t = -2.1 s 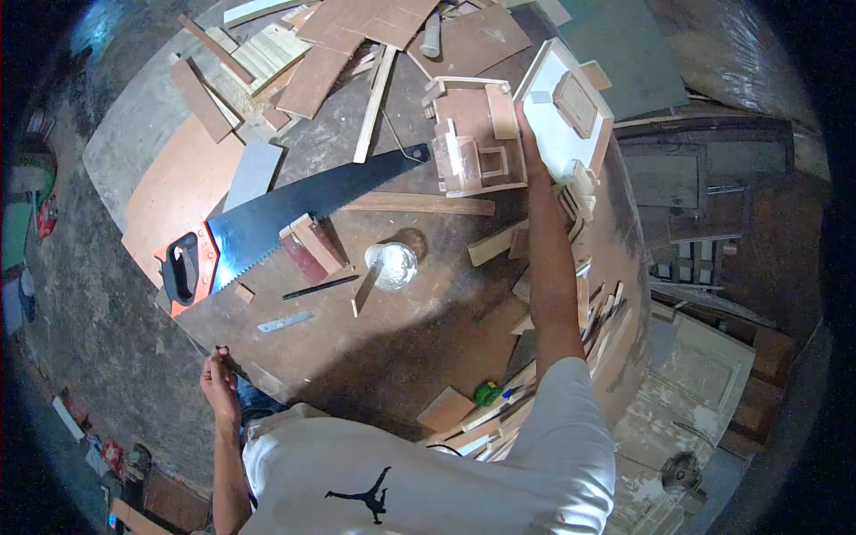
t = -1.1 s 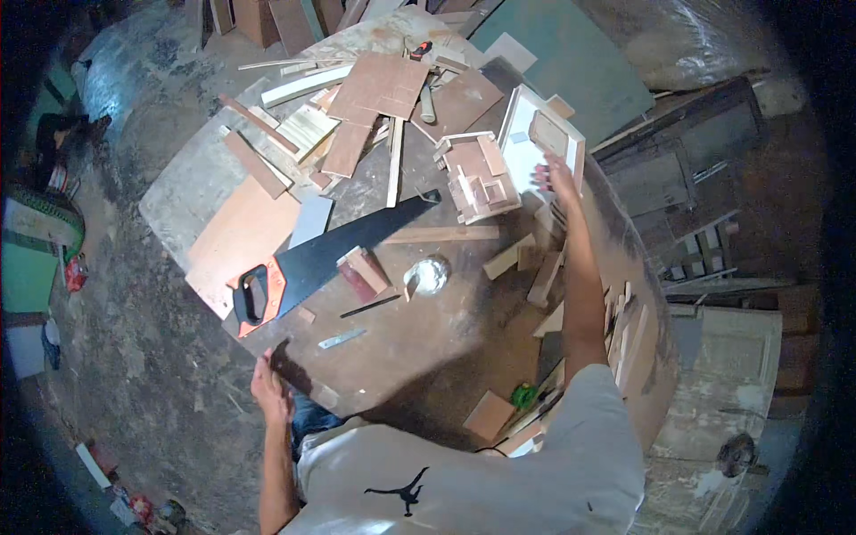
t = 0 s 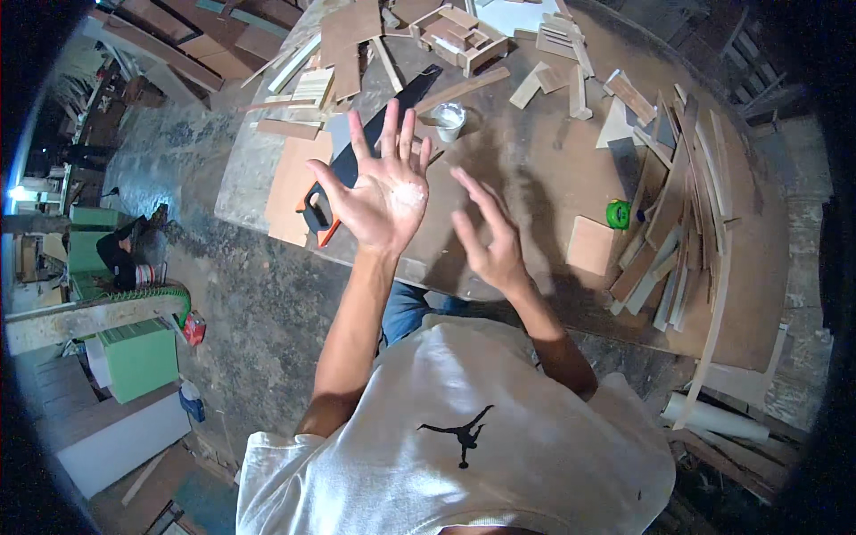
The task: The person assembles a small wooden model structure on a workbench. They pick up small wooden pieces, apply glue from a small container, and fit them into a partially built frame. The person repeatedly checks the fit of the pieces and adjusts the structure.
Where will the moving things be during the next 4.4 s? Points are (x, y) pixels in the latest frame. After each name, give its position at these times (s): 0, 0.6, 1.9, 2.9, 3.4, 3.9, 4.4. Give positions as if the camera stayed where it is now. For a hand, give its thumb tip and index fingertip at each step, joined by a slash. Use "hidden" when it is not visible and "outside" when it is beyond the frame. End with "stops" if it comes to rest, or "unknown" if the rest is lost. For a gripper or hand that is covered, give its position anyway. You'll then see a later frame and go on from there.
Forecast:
left hand: (303, 166)/(358, 104) (269, 188)/(277, 127) (438, 279)/(395, 196) (446, 266)/(439, 210) (435, 300)/(437, 238) (397, 290)/(392, 246) (374, 265)/(384, 237)
right hand: (455, 217)/(463, 174) (355, 251)/(340, 162) (410, 199)/(360, 225) (460, 187)/(384, 211) (421, 242)/(383, 236) (383, 284)/(363, 277) (398, 282)/(381, 259)

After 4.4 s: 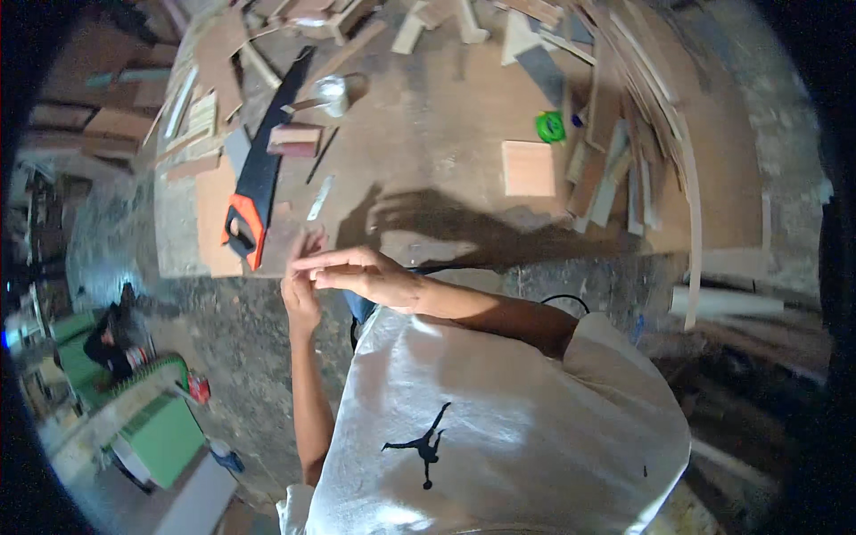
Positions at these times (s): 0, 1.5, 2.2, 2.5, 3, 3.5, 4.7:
left hand: (299, 271)/(303, 237) (342, 202)/(344, 187) (334, 205)/(337, 201) (328, 206)/(339, 219) (335, 206)/(344, 198) (380, 214)/(367, 186) (329, 190)/(338, 168)
right hand: (320, 282)/(299, 264) (362, 201)/(354, 182) (375, 184)/(370, 175) (367, 199)/(367, 196) (360, 200)/(359, 192) (372, 186)/(362, 201) (357, 215)/(341, 190)

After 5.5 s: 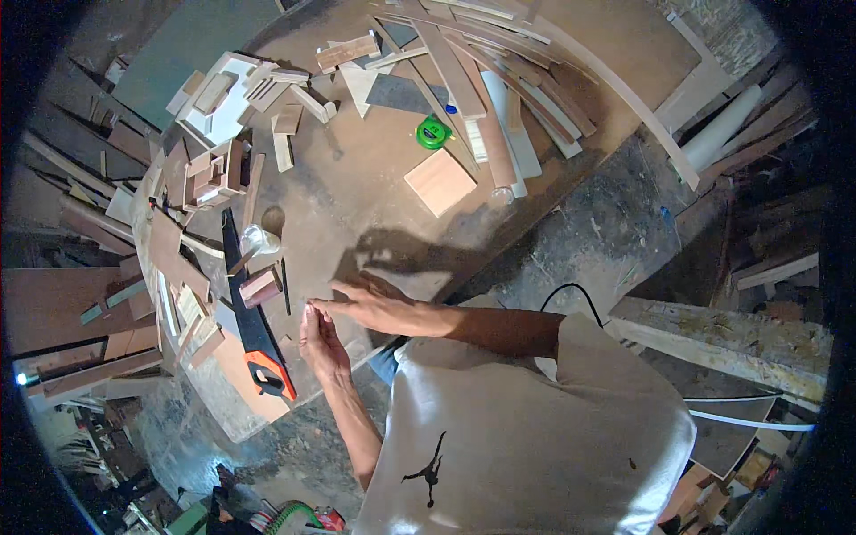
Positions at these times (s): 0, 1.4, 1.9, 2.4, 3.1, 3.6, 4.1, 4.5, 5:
left hand: (304, 312)/(311, 305) (322, 302)/(324, 302) (288, 326)/(287, 311) (337, 316)/(305, 279) (413, 327)/(381, 266) (321, 326)/(281, 278) (357, 353)/(342, 317) (333, 338)/(310, 302) (355, 329)/(338, 297)
right hand: (348, 311)/(316, 303) (327, 286)/(325, 282) (322, 298)/(334, 303) (327, 297)/(318, 316) (326, 272)/(299, 319) (335, 248)/(305, 295) (323, 301)/(303, 328) (346, 266)/(333, 279) (339, 298)/(323, 321)

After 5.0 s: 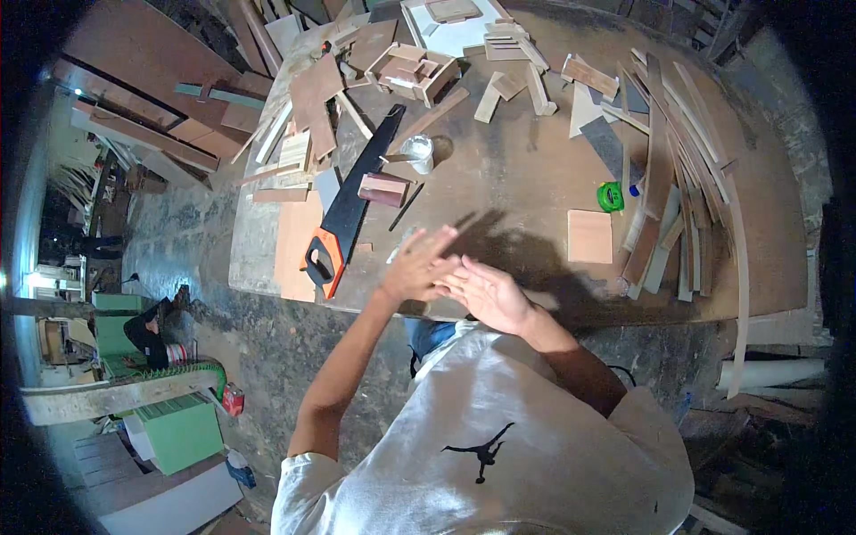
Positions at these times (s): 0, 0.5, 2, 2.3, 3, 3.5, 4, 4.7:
left hand: (450, 290)/(462, 255) (494, 318)/(506, 256) (425, 252)/(423, 237) (440, 260)/(439, 247) (423, 249)/(422, 245) (411, 260)/(417, 265) (423, 273)/(422, 257) (496, 254)/(505, 247)
right hand: (470, 258)/(433, 262) (467, 257)/(436, 251) (461, 246)/(460, 221) (456, 251)/(454, 231) (453, 251)/(452, 235) (448, 259)/(442, 253) (439, 254)/(431, 261) (516, 256)/(513, 248)

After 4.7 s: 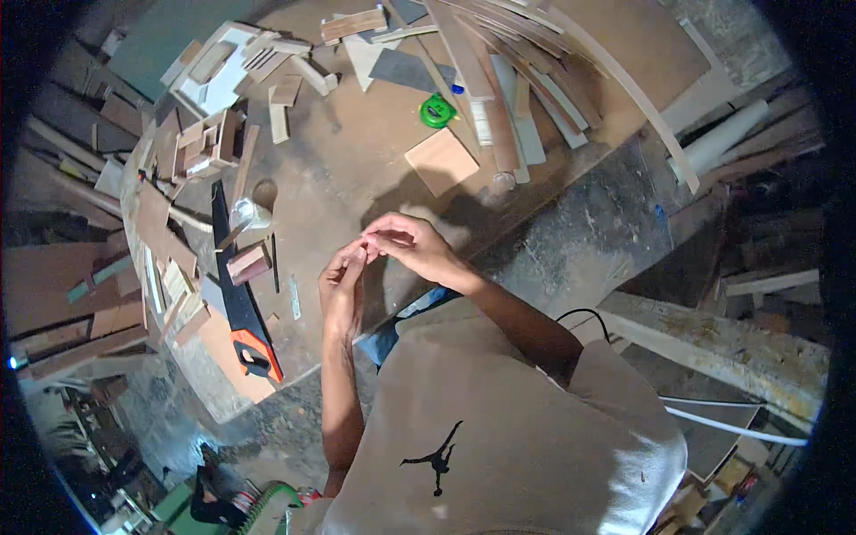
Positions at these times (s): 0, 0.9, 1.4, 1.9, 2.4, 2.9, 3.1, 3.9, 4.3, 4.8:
notched brown plywood sheet: (154, 219) (154, 219) (154, 219) (154, 219) (154, 219) (154, 219) (154, 219) (154, 219) (157, 223) (154, 269)
left hand: (356, 253)/(363, 239) (324, 299)/(337, 291) (344, 308)/(306, 274) (244, 315)/(252, 253) (258, 350)/(269, 302) (245, 344)/(252, 301) (274, 339)/(278, 312) (206, 259)/(192, 267) (196, 248)/(177, 257) (187, 306)/(169, 308)
right hand: (371, 243)/(366, 236) (337, 269)/(346, 280) (326, 297)/(321, 317) (296, 359)/(260, 305) (285, 352)/(268, 315) (292, 339)/(276, 329) (297, 338)/(278, 331) (267, 308)/(256, 293) (240, 371)/(234, 360) (225, 341)/(222, 334)

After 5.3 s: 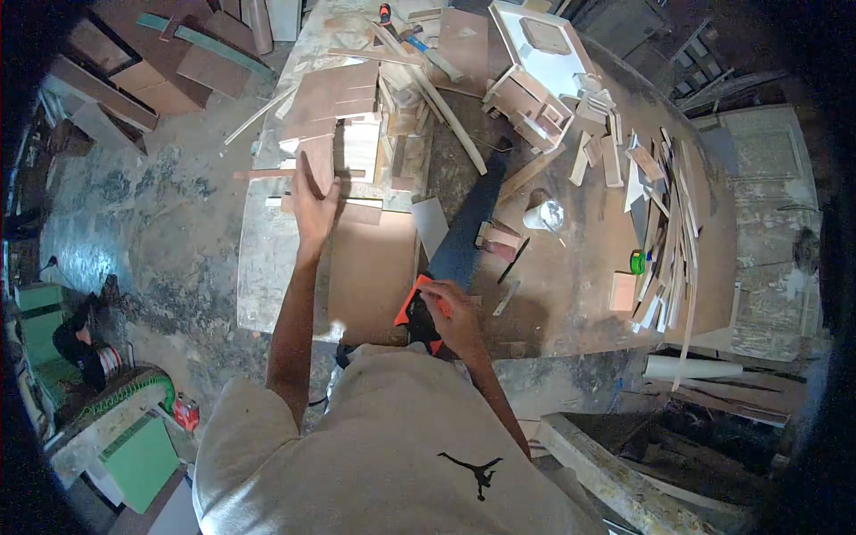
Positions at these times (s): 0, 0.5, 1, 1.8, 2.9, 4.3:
notched brown plywood sheet: (330, 103) (334, 117) (311, 103) (306, 26) (362, 77) (362, 77)
long white wooden strip: (286, 106) (286, 106) (286, 106) (286, 106) (307, 136) (356, 198)
left hand: (338, 181)/(304, 156) (331, 190)/(321, 171) (316, 146)/(281, 127) (309, 54)/(272, 34) (311, 121)/(301, 117) (307, 95)/(366, 77)

